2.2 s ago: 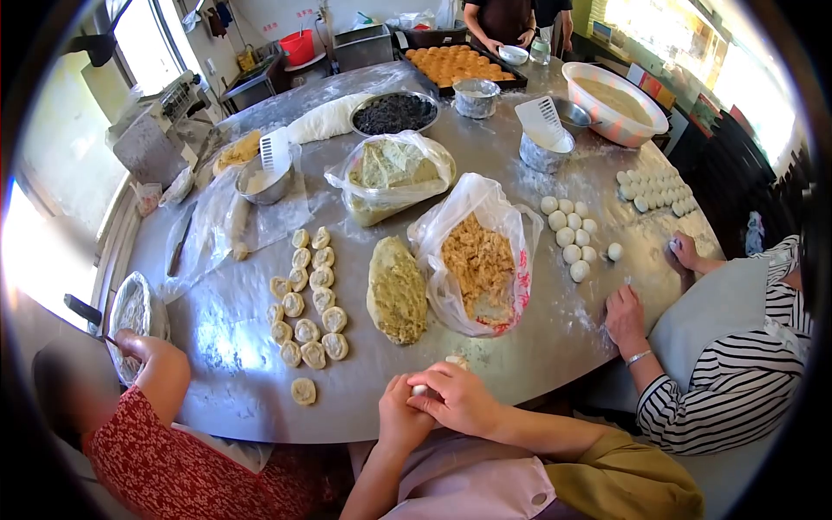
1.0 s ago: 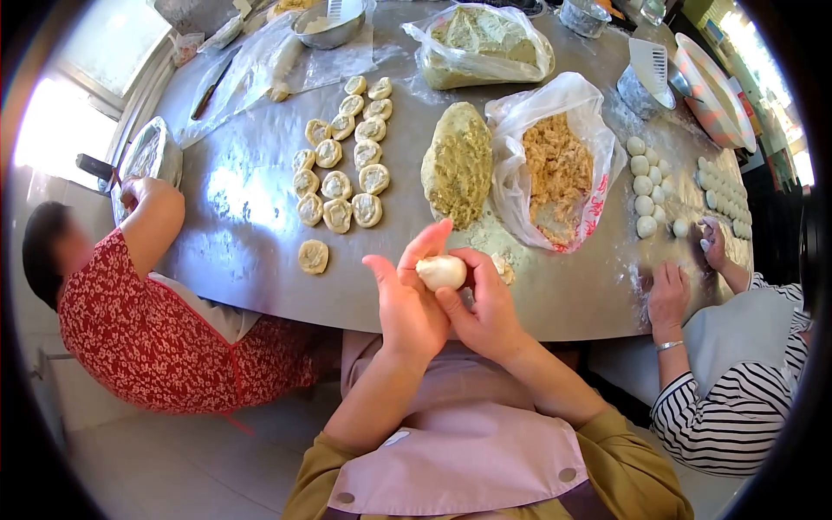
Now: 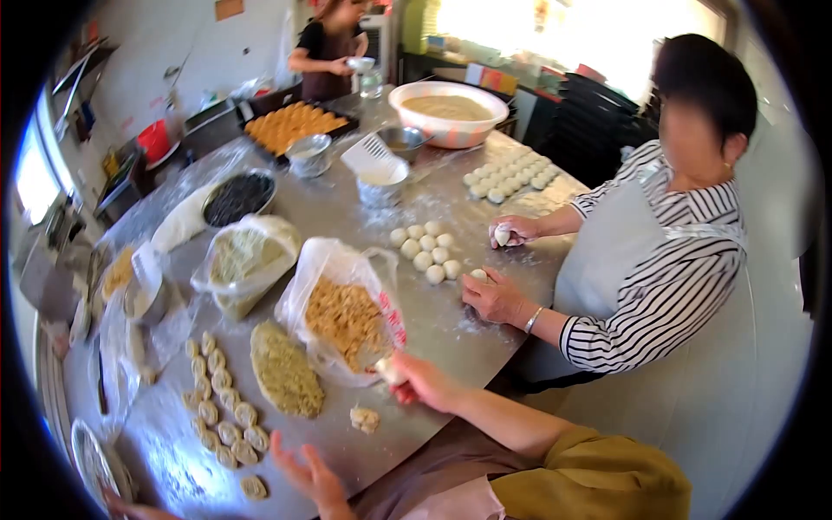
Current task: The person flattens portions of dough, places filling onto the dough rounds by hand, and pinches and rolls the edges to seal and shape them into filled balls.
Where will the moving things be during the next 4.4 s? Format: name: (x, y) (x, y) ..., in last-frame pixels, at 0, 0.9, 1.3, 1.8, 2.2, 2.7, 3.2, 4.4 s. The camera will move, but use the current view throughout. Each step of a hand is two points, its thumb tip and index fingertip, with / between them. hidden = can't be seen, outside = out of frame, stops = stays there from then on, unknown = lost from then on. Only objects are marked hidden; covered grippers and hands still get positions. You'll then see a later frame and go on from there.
white filled dough ball: (391, 370) (468, 273) stops
dough round for a filled ball: (255, 487) (272, 484) (281, 482) (311, 476) (322, 474) (327, 454) (319, 442) (341, 409)
left hand: (303, 447)/(278, 437) (267, 480)/(252, 483) (274, 476)/(280, 470) (305, 468)/(303, 458) (311, 470)/(314, 457) (317, 448)/(321, 436) (308, 438)/(317, 422) (318, 402)/(331, 387)
right hand: (397, 353)/(386, 376) (427, 323)/(419, 328) (403, 342)/(396, 348) (318, 387)/(314, 370) (289, 370)/(283, 352) (304, 401)/(303, 395) (327, 446)/(313, 436) (342, 388)/(339, 389)

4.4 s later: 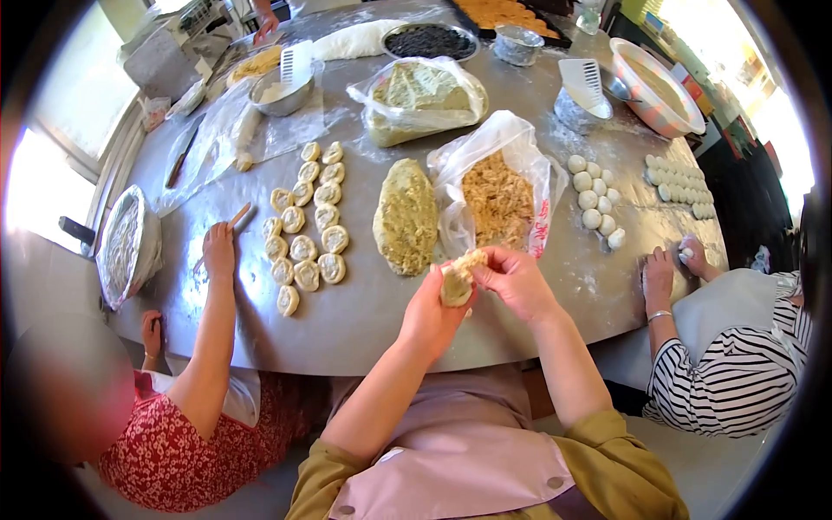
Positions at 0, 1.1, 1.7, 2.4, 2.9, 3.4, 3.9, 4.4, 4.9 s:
dough round for a filled ball: (454, 286) hidden hidden hidden hidden (391, 307) (392, 330) (406, 324) (419, 318)
left hand: (437, 266)/(457, 258) (431, 298)/(438, 278) (443, 287)/(458, 266) (388, 288)/(420, 248) (424, 272)/(440, 256) (368, 303)/(400, 272) (370, 315)/(398, 284) (376, 313)/(410, 305) (378, 304)/(407, 272)
right hand: (474, 266)/(469, 265) (416, 328)/(421, 279) (456, 272)/(450, 259) (434, 280)/(430, 275) (464, 270)/(452, 221) (410, 302)/(398, 300) (404, 317)/(386, 319) (411, 328)/(395, 316) (432, 303)/(413, 308)

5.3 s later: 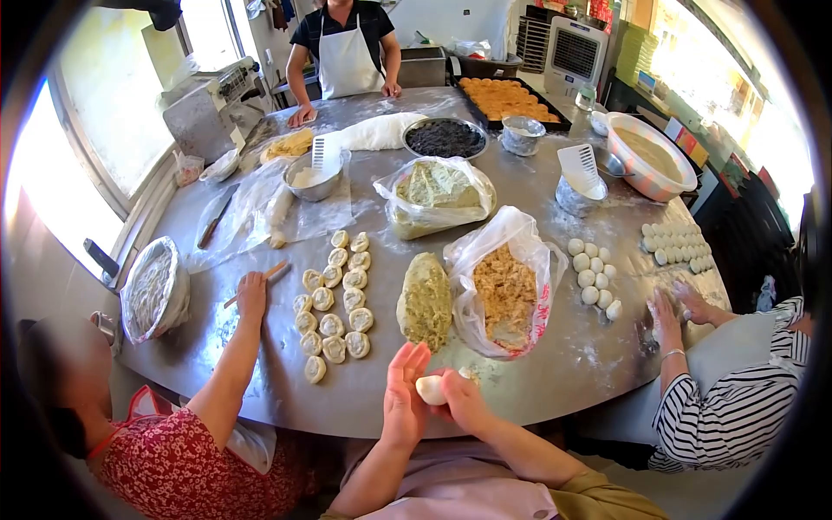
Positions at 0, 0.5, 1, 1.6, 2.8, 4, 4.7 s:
dough round for a filled ball: (433, 389) (533, 347) (598, 312) stops
dough round for a filled ball: (315, 369) (315, 369) (317, 367) (357, 383) (384, 386) stops
left hand: (385, 370)/(417, 355) (382, 376)/(375, 363) (320, 369)/(305, 366) (355, 374)/(358, 366) (386, 381)/(386, 369) stops
right hand: (441, 374)/(422, 378) (543, 332)/(519, 347) (580, 329)/(563, 333) (454, 393)/(458, 377) (463, 370)/(467, 360) (507, 366)/(498, 362) (511, 355)/(504, 343)

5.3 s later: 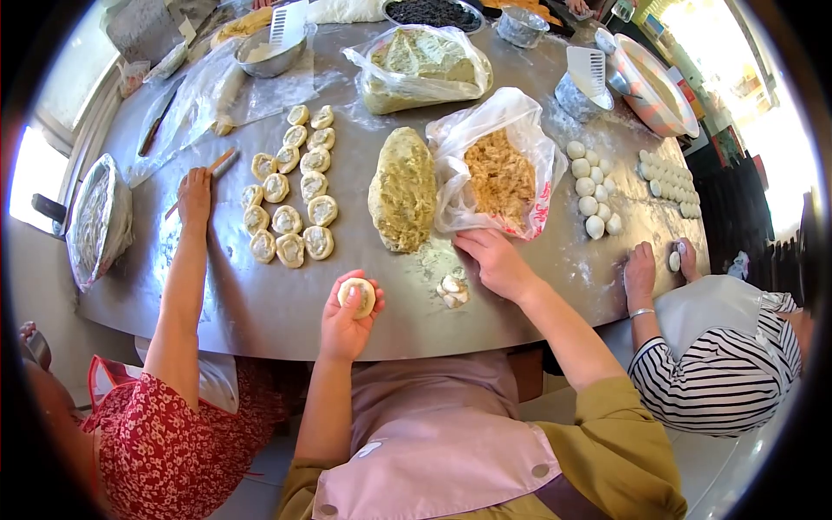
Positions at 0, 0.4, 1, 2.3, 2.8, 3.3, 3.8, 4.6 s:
left hand: (352, 288)/(358, 273) (351, 289)/(358, 275) (353, 290)/(358, 276) (360, 296)/(359, 276) (365, 294)/(363, 280) (340, 284)/(357, 275) (372, 290)/(368, 280) (354, 285)/(369, 279)
right hand: (476, 254)/(458, 240) (507, 289)/(507, 263) (468, 270)/(469, 261) (494, 252)/(495, 249) (503, 255)/(505, 252) (502, 255)/(507, 251) (508, 255)/(511, 252) (575, 56)/(571, 54)

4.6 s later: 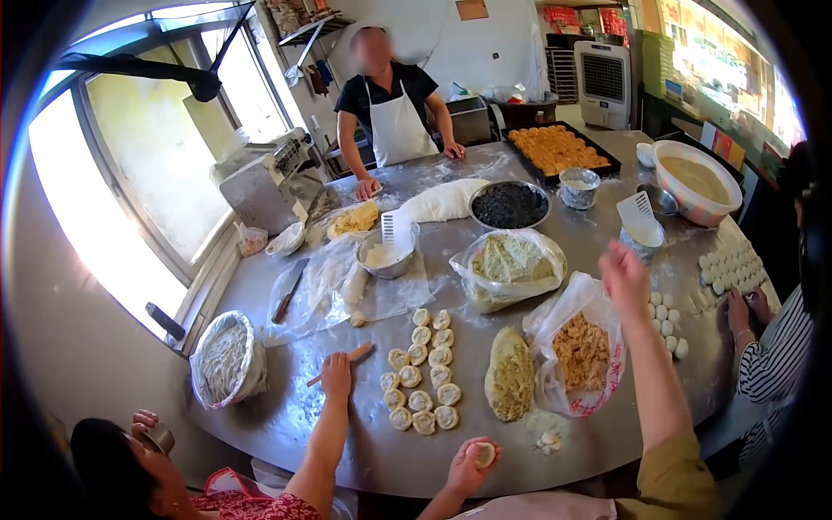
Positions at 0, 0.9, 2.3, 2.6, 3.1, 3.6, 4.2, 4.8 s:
dough round for a filled ball: (482, 454) (479, 451) (508, 422) (521, 420) (535, 422) (546, 420) (554, 412) (580, 389)
pinch of orange-brown filling: hidden hidden hidden hidden hidden hidden (590, 356) (592, 388)
left hand: (472, 445)/(484, 440) (488, 451)/(484, 440) (493, 412)/(507, 403) (513, 410)/(524, 400) (538, 414)/(543, 406) (549, 416)/(555, 405) (558, 409)/(562, 397) (581, 382)/(586, 375)
right hand: (609, 255)/(608, 250) (548, 412)/(550, 404) (530, 397)/(524, 393) (529, 417)/(527, 412) (573, 350)/(566, 336) (579, 360)/(578, 349) (589, 360)/(588, 353) (588, 391)/(585, 379)

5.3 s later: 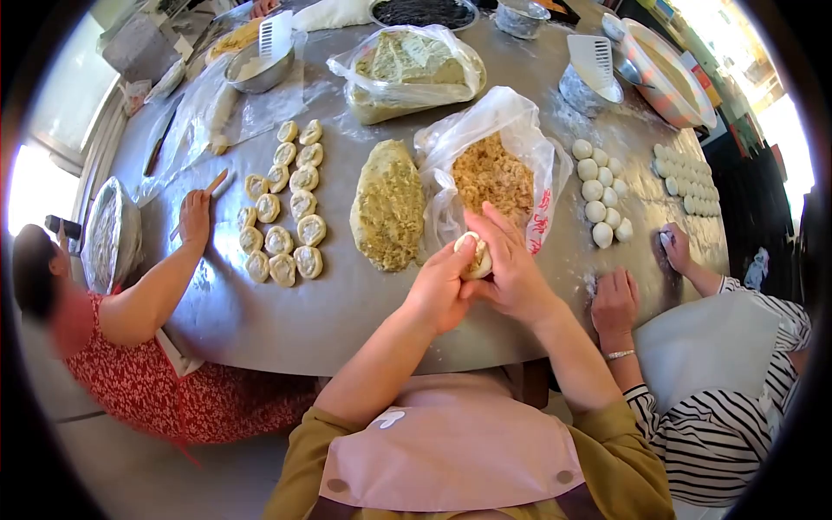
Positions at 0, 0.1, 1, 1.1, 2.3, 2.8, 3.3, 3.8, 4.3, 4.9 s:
dough round for a filled ball: (473, 256) (472, 260) (456, 260) (465, 268) (450, 282) (440, 312) (404, 333) (423, 310) (433, 303) hidden
left hand: (469, 243)/(489, 239) (466, 247)/(487, 242) (454, 259)/(469, 241) (445, 278)/(468, 232) (457, 287)/(458, 276) (448, 327)/(443, 326) (372, 281)/(390, 325) (392, 264)/(419, 297) (379, 265)/(426, 288) (251, 268)/(229, 272)
right hand: (459, 291)/(475, 221) (452, 290)/(469, 230) (486, 249)/(458, 214) (454, 253)/(436, 244) (439, 279)/(447, 232) (453, 285)/(454, 280) (441, 325)/(442, 291) (610, 289)/(638, 268) (431, 325)/(437, 275) (603, 224)/(574, 211)

